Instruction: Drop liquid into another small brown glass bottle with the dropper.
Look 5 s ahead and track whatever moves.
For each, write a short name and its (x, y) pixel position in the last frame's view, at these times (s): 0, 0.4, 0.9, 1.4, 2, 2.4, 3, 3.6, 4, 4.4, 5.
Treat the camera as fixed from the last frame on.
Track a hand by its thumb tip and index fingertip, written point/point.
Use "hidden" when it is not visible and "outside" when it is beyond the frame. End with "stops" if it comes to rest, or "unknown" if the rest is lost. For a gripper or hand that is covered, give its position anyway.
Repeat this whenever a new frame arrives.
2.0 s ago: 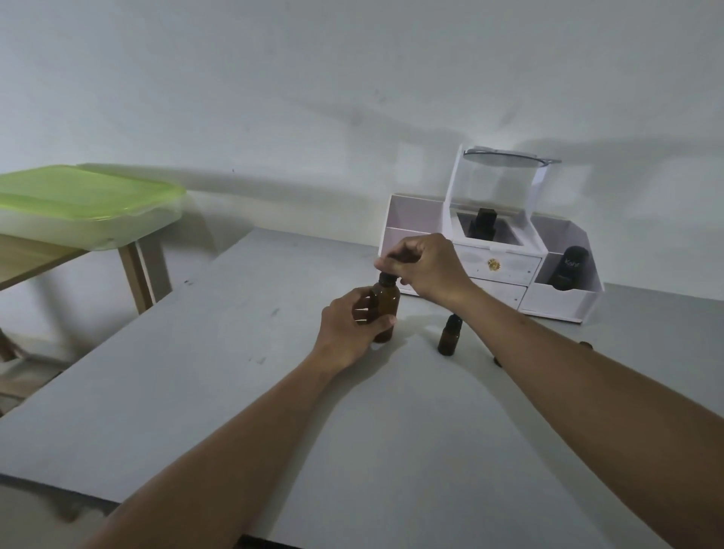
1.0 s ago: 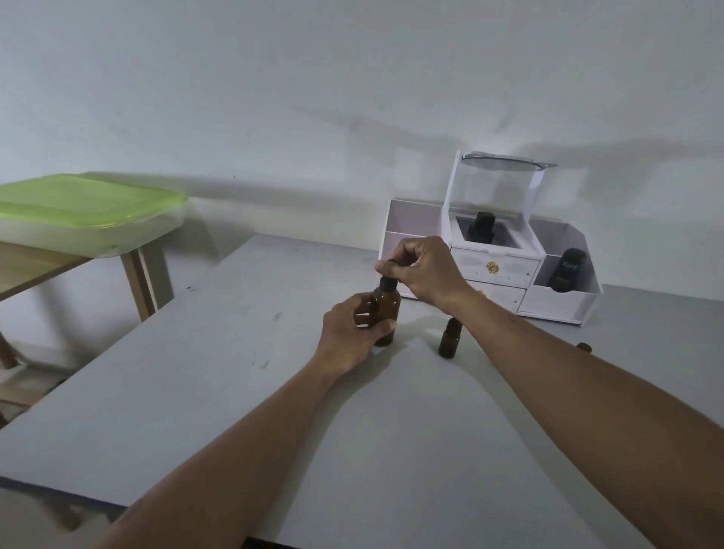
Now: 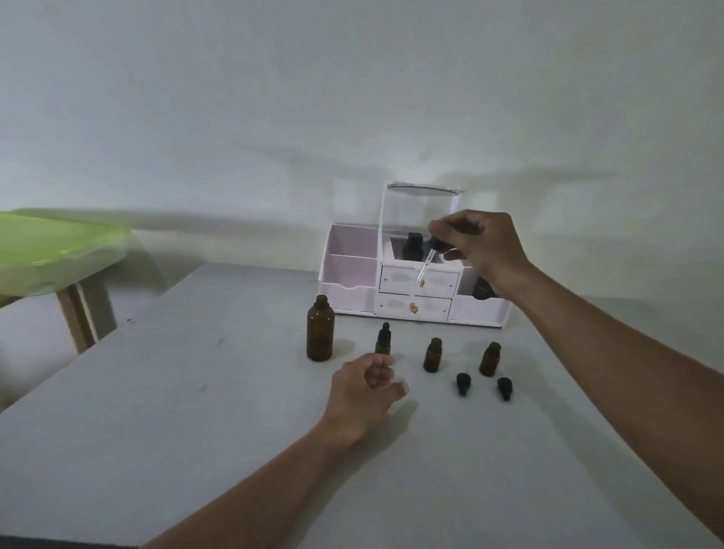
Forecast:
large black dropper cap with glass pipette: (437, 245) (463, 283) (457, 290) (453, 294) (414, 254) (350, 247) (320, 292) (320, 298) stops
small black dropper cap: (464, 381) (464, 381) (464, 381) (464, 381) (464, 381) (464, 381) (464, 381) (464, 381) (464, 381) (463, 387) (451, 318)
left hand: (407, 385)/(394, 362) (445, 362)/(417, 332) (438, 359)/(433, 342) (438, 358)/(432, 340) (400, 367)/(391, 347) (315, 349)/(291, 319) (328, 336)/(313, 312) (316, 349)/(296, 324) (380, 380)/(374, 371) (431, 372)/(414, 338) (436, 362)/(433, 341)
right hand: (432, 227)/(434, 229) (457, 265)/(459, 265) (450, 273)/(451, 276) (445, 277)/(448, 283) (412, 234)/(414, 233) (349, 233)/(350, 231) (311, 281)/(314, 280) (330, 285)/(336, 274) (455, 360)/(439, 344) (471, 394)/(447, 386) (451, 320)/(450, 311)

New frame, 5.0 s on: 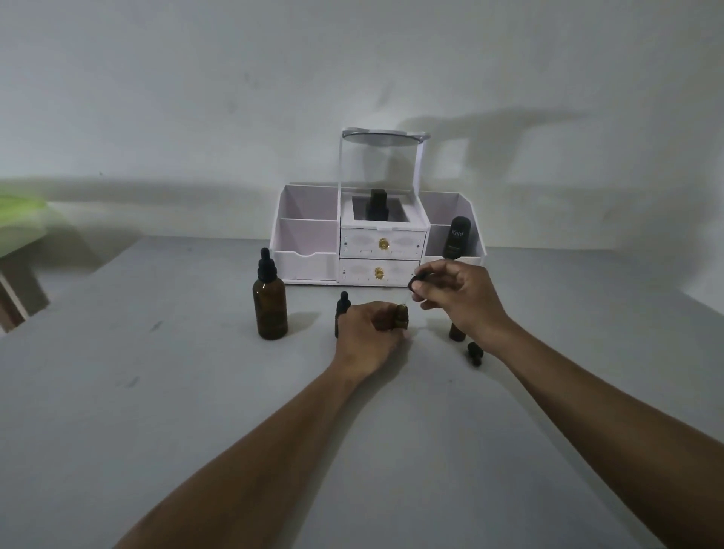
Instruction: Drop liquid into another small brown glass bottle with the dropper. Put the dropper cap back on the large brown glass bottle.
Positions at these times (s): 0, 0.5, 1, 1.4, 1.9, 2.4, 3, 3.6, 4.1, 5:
small black dropper cap: (417, 282) (403, 300) (404, 302) stops
left hand: (403, 331)/(400, 308) (400, 331)/(406, 316) (402, 332)/(407, 318) (402, 331)/(408, 316) (402, 331)/(410, 315) (409, 332)/(420, 318) (405, 334)/(418, 323) (337, 342)/(326, 318) (280, 316)/(247, 276) (278, 321)/(265, 291)
right hand: (417, 285)/(416, 274) (390, 302)/(404, 295) (394, 304)/(410, 283) (396, 305)/(410, 282) (404, 307)/(404, 284) (397, 305)/(407, 284) (401, 307)/(404, 293) (386, 295)/(389, 273) (252, 253)/(260, 244) (258, 243)/(255, 250)

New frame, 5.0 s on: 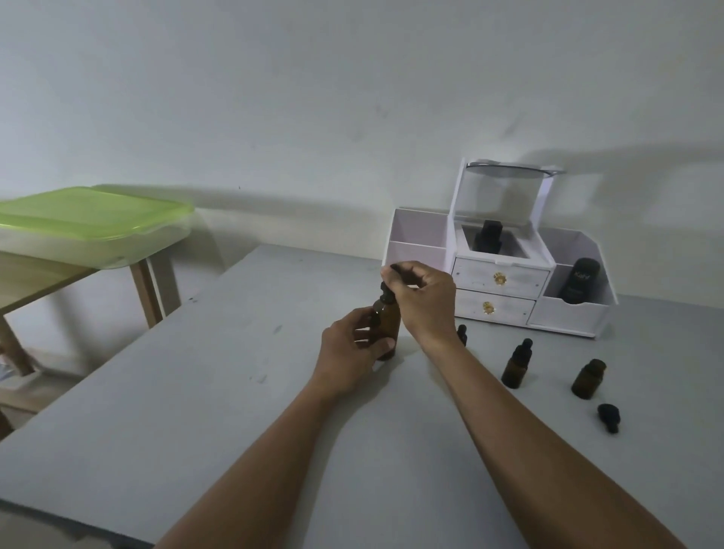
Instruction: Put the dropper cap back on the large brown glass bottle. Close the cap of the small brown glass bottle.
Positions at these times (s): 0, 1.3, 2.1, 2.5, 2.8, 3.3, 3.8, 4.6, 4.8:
large black dropper cap with glass pipette: (389, 291) (663, 316) (638, 326) (627, 327) (630, 327) (631, 283) (467, 238) (393, 273) (387, 296)
left hand: (390, 344)/(377, 311) (602, 386)/(568, 342) (590, 384)/(584, 356) (590, 385)/(585, 357) (589, 386)/(586, 361) (596, 405)/(570, 364) (413, 368)/(400, 346) (393, 336)/(379, 308) (392, 336)/(378, 308)
right hand: (386, 266)/(383, 272) (673, 298)/(674, 297) (650, 308)/(649, 308) (639, 308)/(634, 317) (644, 312)/(639, 320) (641, 264)/(639, 261) (471, 223)/(475, 215) (387, 260)/(386, 259) (382, 280)/(382, 278)

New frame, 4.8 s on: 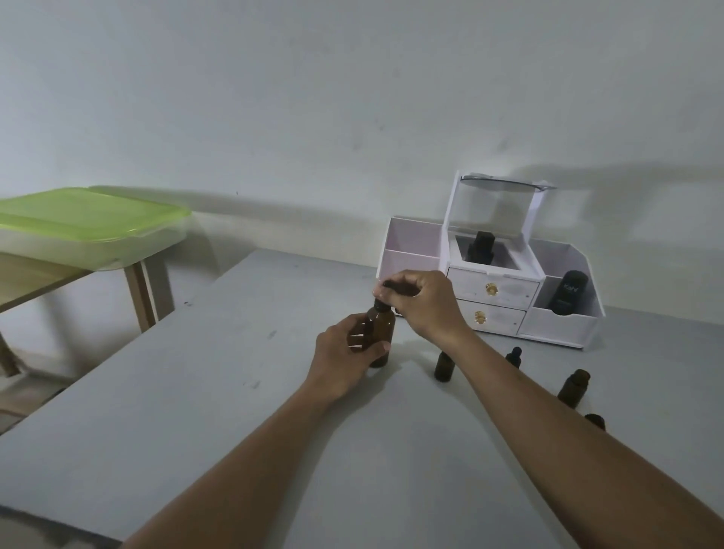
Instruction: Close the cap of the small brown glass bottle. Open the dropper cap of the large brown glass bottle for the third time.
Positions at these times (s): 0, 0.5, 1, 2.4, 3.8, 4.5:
large black dropper cap with glass pipette: (382, 303) (384, 302) (391, 274) (635, 318) (606, 275) (427, 250)
left hand: (386, 343)/(373, 315) (386, 343)/(372, 320) (386, 348)/(372, 319) (596, 399)/(567, 359) (561, 415)/(543, 384) (382, 351)/(356, 317)
right hand: (377, 288)/(377, 286) (378, 284)/(382, 293) (385, 261)/(388, 265) (634, 298)/(632, 299) (613, 254)/(613, 250) (429, 233)/(430, 228)

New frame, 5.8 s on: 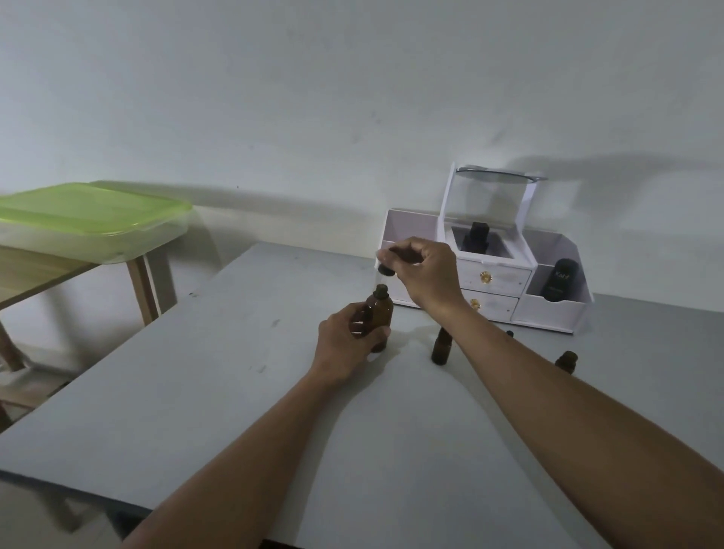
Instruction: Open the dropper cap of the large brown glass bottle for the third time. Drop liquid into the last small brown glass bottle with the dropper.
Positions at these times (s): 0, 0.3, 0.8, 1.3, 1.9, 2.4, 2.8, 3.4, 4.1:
large black dropper cap with glass pipette: (388, 267) (426, 221) (587, 259) (629, 296) (612, 306) (606, 314) (618, 282) (444, 238) (396, 258)
left hand: (389, 328)/(370, 305) (383, 329)/(355, 295) (513, 384)/(504, 370) (580, 378)/(550, 342) (576, 373)/(564, 357) (570, 372)/(559, 360) (574, 389)/(549, 349) (380, 348)/(370, 327) (392, 320)/(375, 291)
right hand: (381, 252)/(383, 256) (424, 198)/(425, 203) (588, 239)/(586, 241) (629, 275)/(625, 280) (612, 288)/(611, 294) (606, 296)/(605, 304) (621, 261)/(619, 268) (447, 221)/(447, 222) (392, 243)/(392, 243)

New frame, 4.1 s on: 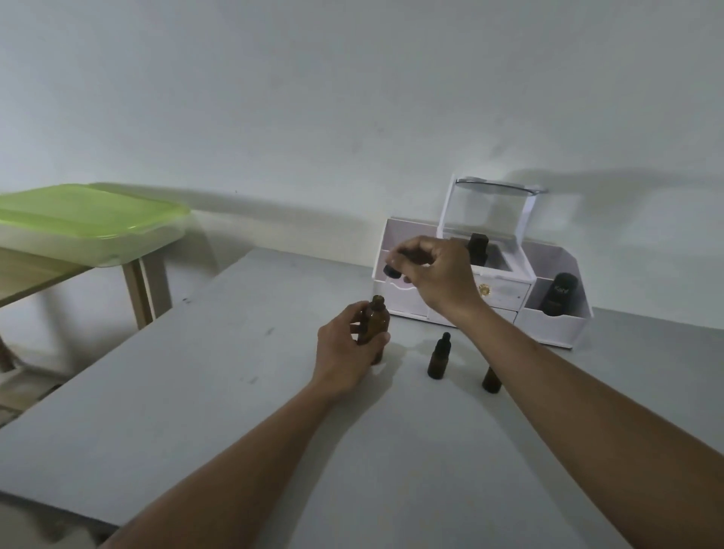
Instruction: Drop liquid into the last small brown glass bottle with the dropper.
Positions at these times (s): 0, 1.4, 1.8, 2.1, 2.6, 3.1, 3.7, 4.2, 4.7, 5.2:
large black dropper cap with glass pipette: (394, 269) (379, 297) stops
small black dropper cap: hidden (591, 427) (609, 350) (600, 350) (572, 365) (579, 371) stops
left hand: (388, 333)/(372, 302) (562, 407)/(544, 371) (579, 405)/(552, 359) (575, 396)/(560, 364) (568, 394)/(575, 381) (563, 393)/(573, 387) (569, 395)/(578, 381) (570, 397)/(578, 393) stops
right hand: (390, 254)/(391, 254) (591, 433)/(574, 426) (611, 350)/(613, 334) (603, 349)/(602, 336) (568, 368)/(571, 355) (560, 371)/(578, 367) (576, 376)/(573, 348) (572, 373)/(582, 347) (570, 374)/(575, 354) (569, 370)/(582, 346)

